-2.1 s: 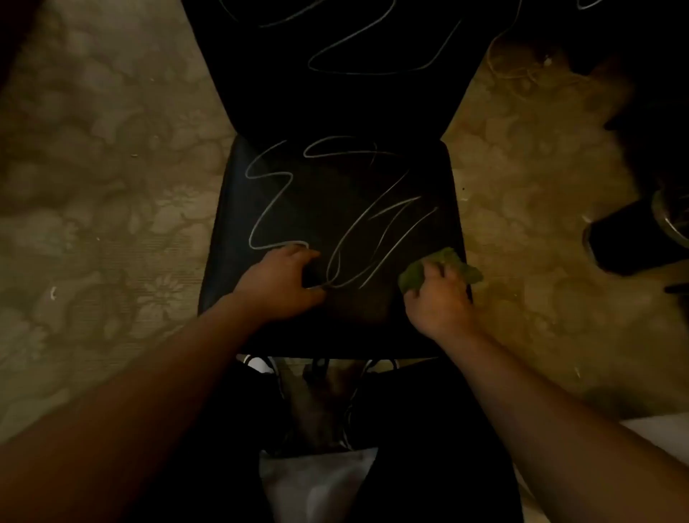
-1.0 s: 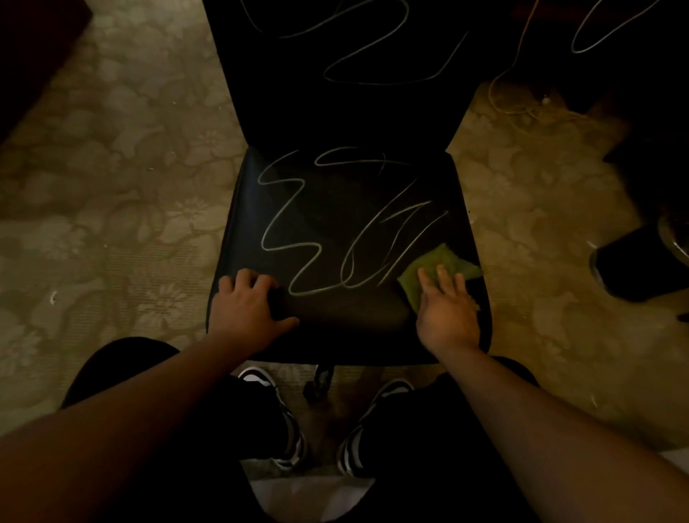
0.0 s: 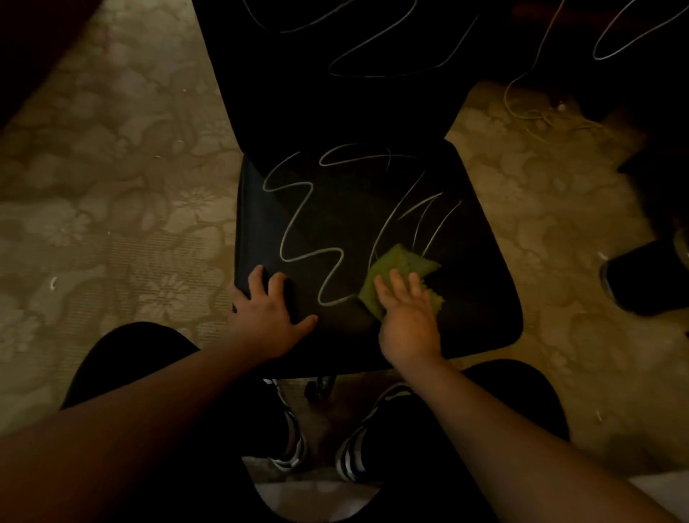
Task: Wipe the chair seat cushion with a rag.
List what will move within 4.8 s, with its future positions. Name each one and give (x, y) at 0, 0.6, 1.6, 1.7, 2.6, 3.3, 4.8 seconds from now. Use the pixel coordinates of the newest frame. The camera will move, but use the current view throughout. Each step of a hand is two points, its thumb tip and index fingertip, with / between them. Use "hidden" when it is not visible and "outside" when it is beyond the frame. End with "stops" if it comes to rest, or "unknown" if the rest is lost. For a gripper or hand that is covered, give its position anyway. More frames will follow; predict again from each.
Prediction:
green rag: (398, 277) (440, 277) (357, 298) (341, 307) (358, 280) (339, 267) (233, 225)
black swivel office chair: (355, 178) (337, 182) (312, 185) (310, 185) (297, 189) (289, 191) (296, 184)
left hand: (317, 317)/(281, 275) (301, 311)/(277, 278) (310, 320)/(275, 286) (313, 323)/(278, 289) (306, 320)/(267, 279) (281, 302)/(243, 268) (282, 281)/(242, 256)
right hand: (392, 319)/(382, 269) (426, 316)/(427, 266) (359, 340)/(338, 296) (344, 347)/(318, 310) (362, 319)/(342, 280) (349, 307)/(323, 268) (247, 250)/(216, 233)

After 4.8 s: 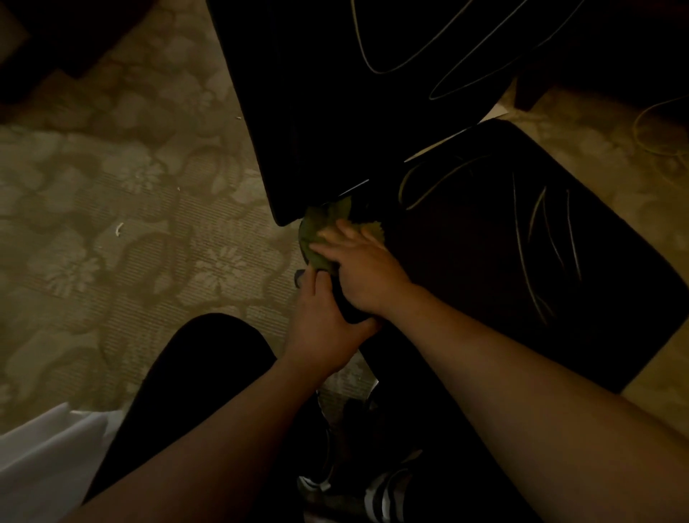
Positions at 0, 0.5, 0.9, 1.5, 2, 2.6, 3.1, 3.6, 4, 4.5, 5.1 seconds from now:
green rag: (334, 230) (459, 214) (448, 253) (464, 299) (570, 317) (607, 343) (529, 348) (522, 342) (594, 331) (549, 304) (501, 292)
black swivel office chair: (425, 199) (440, 198) (438, 204) (450, 205) (469, 200) (508, 206) (546, 214) (562, 219) (573, 230) (586, 230) (601, 252)
left hand: (383, 314)/(337, 270) (379, 307)/(336, 246) (404, 317)/(368, 262) (441, 340)/(421, 289) (434, 324)/(421, 270) (448, 341)/(452, 297) (471, 361)/(470, 312) (474, 336)/(463, 295) (463, 330)/(455, 288) (460, 316)/(446, 272) (456, 304)/(442, 263)
right hand: (344, 262)/(313, 234) (444, 252)/(442, 213) (446, 289)/(428, 249) (456, 339)/(440, 297) (538, 349)/(544, 305) (577, 380)/(586, 330) (511, 387)/(511, 335) (495, 386)/(496, 333) (561, 361)/(575, 311) (529, 340)/(533, 289) (493, 329)/(479, 283)

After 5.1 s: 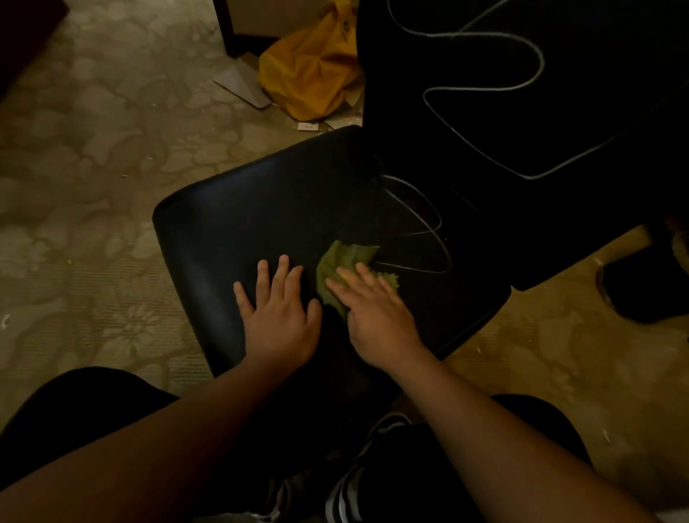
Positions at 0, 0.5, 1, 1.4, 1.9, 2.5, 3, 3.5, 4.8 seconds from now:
green rag: (351, 273) (323, 263) (377, 246) (436, 246) (420, 244) (415, 220) (398, 194) (390, 174) (456, 261)
black swivel office chair: (415, 216) (430, 223) (437, 227) (443, 233) (441, 231) (438, 226) (428, 222) (425, 225) (448, 224)
left hand: (314, 295)/(297, 262) (294, 288)/(288, 253) (306, 269)/(297, 239) (347, 279)/(336, 244) (369, 259)/(365, 224) (370, 235)/(364, 203) (370, 224)/(357, 192) (370, 223)/(356, 191) (373, 229)/(361, 195)
right hand: (354, 307)/(330, 270) (325, 295)/(296, 262) (368, 283)/(355, 243) (431, 278)/(426, 242) (413, 278)/(405, 238) (405, 251)/(401, 214) (395, 223)/(383, 189) (388, 201)/(378, 166) (454, 292)/(459, 246)

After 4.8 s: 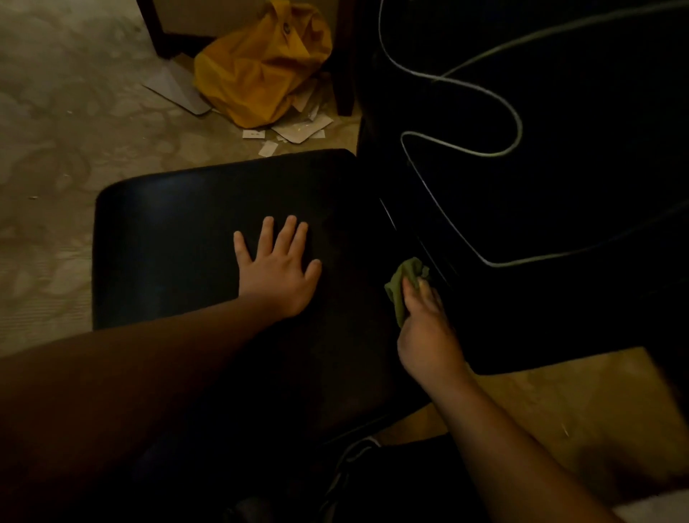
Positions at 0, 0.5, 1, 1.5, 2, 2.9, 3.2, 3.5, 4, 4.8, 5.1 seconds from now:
green rag: (410, 287) (389, 249) (335, 175) (309, 151) (372, 208) (429, 324) (378, 352) (335, 372) (316, 374) (368, 316) (275, 374)
black swivel office chair: (398, 248) (384, 238) (367, 223) (363, 216) (387, 242) (397, 253) (391, 264) (393, 265) (351, 238) (273, 209) (227, 210)
left hand: (319, 258)/(304, 219) (347, 231)/(335, 194) (344, 226)/(327, 189) (344, 224)/(322, 189) (355, 234)/(331, 196) (309, 290)/(298, 248) (295, 317)/(286, 272) (244, 336)/(248, 293) (270, 358)/(262, 313) (205, 391)/(178, 338) (221, 437)/(198, 371)
right hand: (410, 320)/(411, 270) (388, 276)/(389, 234) (339, 195)/(332, 159) (317, 176)/(308, 133) (375, 237)/(372, 195) (430, 367)/(441, 307) (369, 401)/(362, 337) (343, 417)/(317, 359) (310, 419)/(289, 364) (365, 357)/(350, 299) (286, 414)/(246, 364)

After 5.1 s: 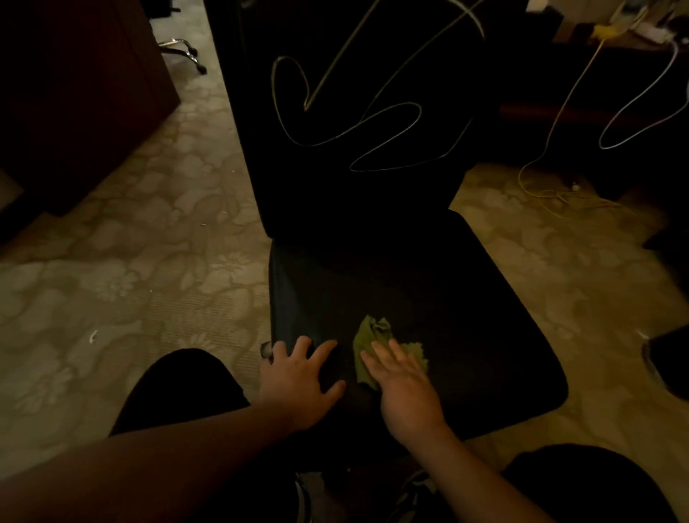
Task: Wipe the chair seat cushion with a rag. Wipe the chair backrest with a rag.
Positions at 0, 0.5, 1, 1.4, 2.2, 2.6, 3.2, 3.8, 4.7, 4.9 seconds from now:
green rag: (384, 349) (447, 340) (351, 315) (227, 135) outside outside outside outside outside outside
black swivel office chair: (371, 232) (320, 232) (292, 232) (268, 232) (232, 160) (260, 127) (283, 86) (311, 79) (325, 92) (323, 81)
left hand: (346, 381)/(332, 337) (296, 354)/(288, 312) (221, 317)/(216, 273) (137, 180)/(119, 188) (73, 29)/(55, 30) (105, 9)/(103, 16) outside outside outside outside
right hand: (389, 381)/(366, 337) (448, 376)/(436, 330) (367, 330)/(354, 297) (240, 150)/(236, 97) outside outside outside outside outside outside

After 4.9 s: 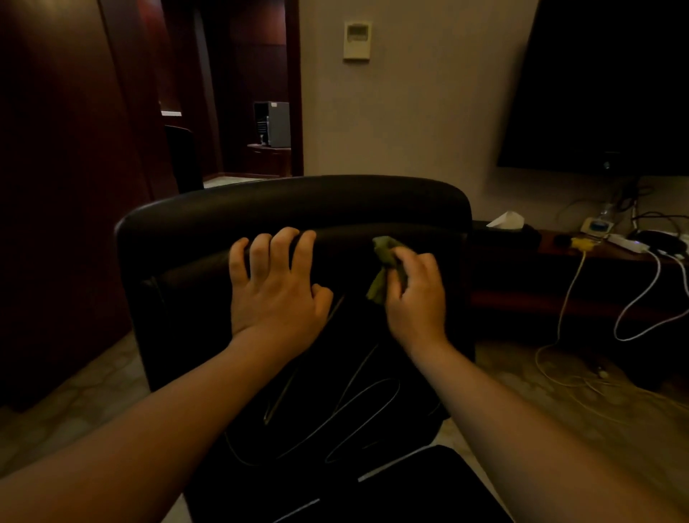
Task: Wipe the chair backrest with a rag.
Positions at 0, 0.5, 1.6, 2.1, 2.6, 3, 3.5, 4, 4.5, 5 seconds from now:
green rag: (384, 264) (466, 226) (245, 408) (205, 463) (233, 431) (280, 401) (311, 325) (394, 319) (411, 338) (423, 367)
black swivel office chair: (312, 377) (319, 377) (321, 399) (327, 401) (355, 390) (378, 377) (384, 376) (386, 373) (379, 368) (359, 356)
left hand: (325, 287)/(305, 231) (332, 284)/(314, 230) (254, 326)/(281, 281) (217, 349)/(249, 316) (226, 352)/(259, 318) (251, 356)/(277, 320) (264, 360)/(286, 323) (309, 375)/(312, 324) (352, 367)/(360, 314) (400, 343)/(406, 292)
right hand: (396, 266)/(394, 249) (476, 235)/(475, 227) (254, 411)/(247, 392) (214, 472)/(204, 459) (247, 438)/(235, 421) (285, 415)/(278, 395) (318, 332)/(314, 324) (405, 324)/(396, 315) (422, 338)/(416, 326) (432, 369)/(425, 357)

